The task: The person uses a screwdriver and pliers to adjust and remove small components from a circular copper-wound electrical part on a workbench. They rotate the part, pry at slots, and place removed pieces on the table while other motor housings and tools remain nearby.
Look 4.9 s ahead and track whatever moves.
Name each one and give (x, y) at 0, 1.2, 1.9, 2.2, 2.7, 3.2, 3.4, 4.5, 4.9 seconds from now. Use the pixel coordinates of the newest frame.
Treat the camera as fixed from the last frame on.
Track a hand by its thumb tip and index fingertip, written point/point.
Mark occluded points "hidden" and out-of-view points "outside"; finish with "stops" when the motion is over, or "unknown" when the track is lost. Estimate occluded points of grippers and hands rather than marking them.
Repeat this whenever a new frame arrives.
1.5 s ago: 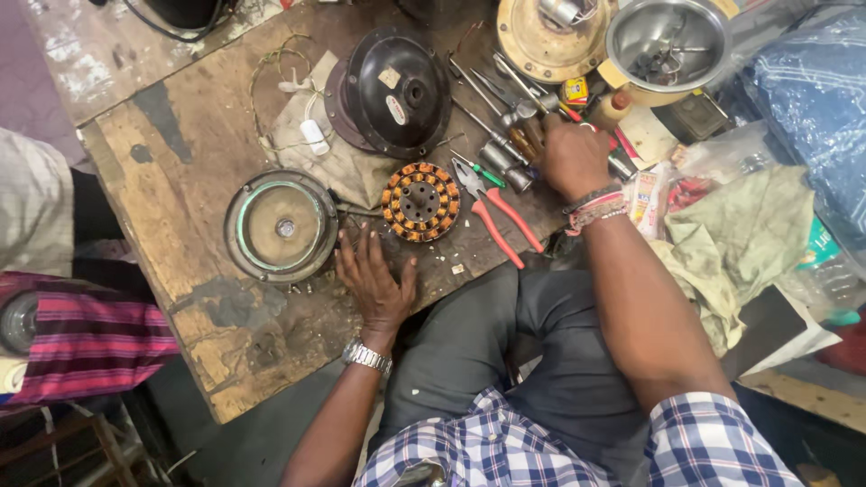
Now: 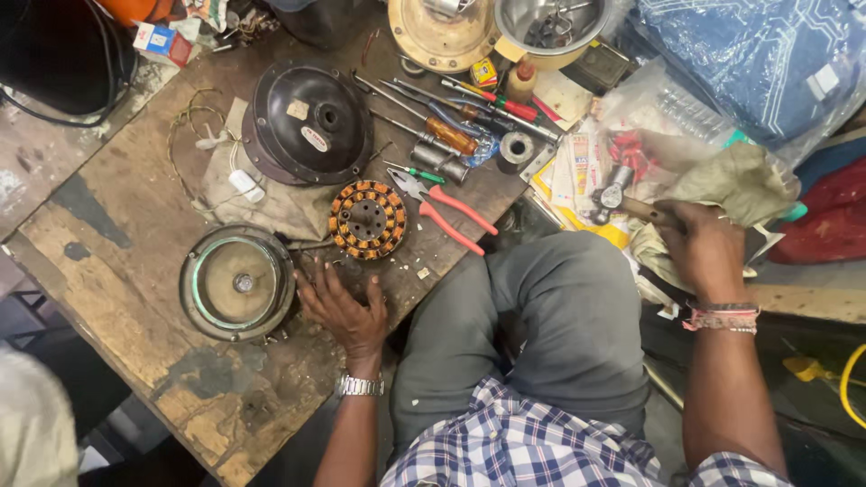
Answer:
wooden-handled hammer: (641, 210) (676, 237) stops
small tan bottle with red cap: (521, 81) (523, 81) (575, 85) (582, 87) stops
red and green handled screwdriver: (498, 101) (498, 101) (498, 101) (495, 105) (511, 124) (521, 120) stops
right hand: (659, 229)/(662, 205) (509, 99)/(537, 78) (570, 100)/(597, 78) (521, 123)/(519, 98) (541, 143)/(537, 127) (546, 133)/(555, 120) (512, 134)/(518, 119) (454, 172)/(459, 149) (440, 167)/(440, 126)

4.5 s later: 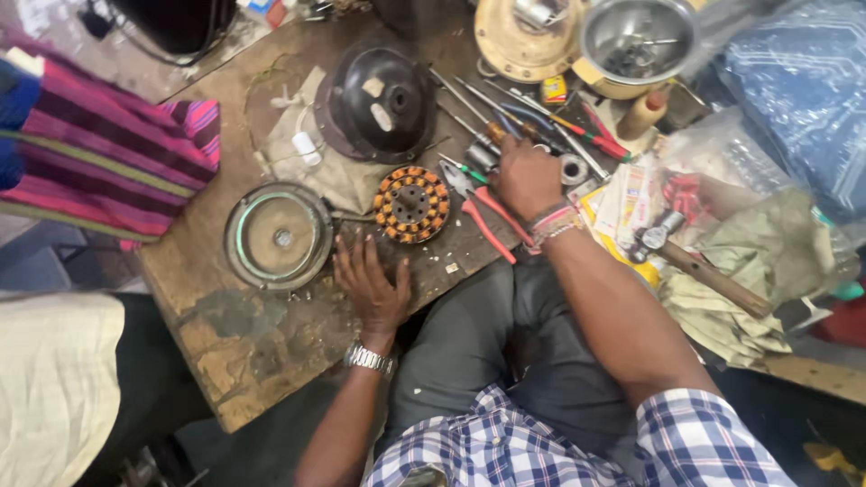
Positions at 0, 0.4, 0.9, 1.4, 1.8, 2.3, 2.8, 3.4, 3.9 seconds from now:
steel bowl with cream handles: (637, 42) (637, 42) (637, 42) (637, 42) (637, 42) (637, 42) (643, 30) (646, 32) outside
dark hollow metal cylinder: (572, 170) (572, 170) (568, 170) (562, 172) (558, 173) (553, 175) (553, 175) (553, 175) hidden
right hand: (500, 171)/(510, 150) (488, 164)/(497, 123) (554, 198)/(574, 152) (517, 192)/(516, 170) (544, 176)/(540, 157) (559, 100)/(564, 96) (603, 56)/(586, 63) (608, 65)/(597, 64) (527, 66)/(499, 63)

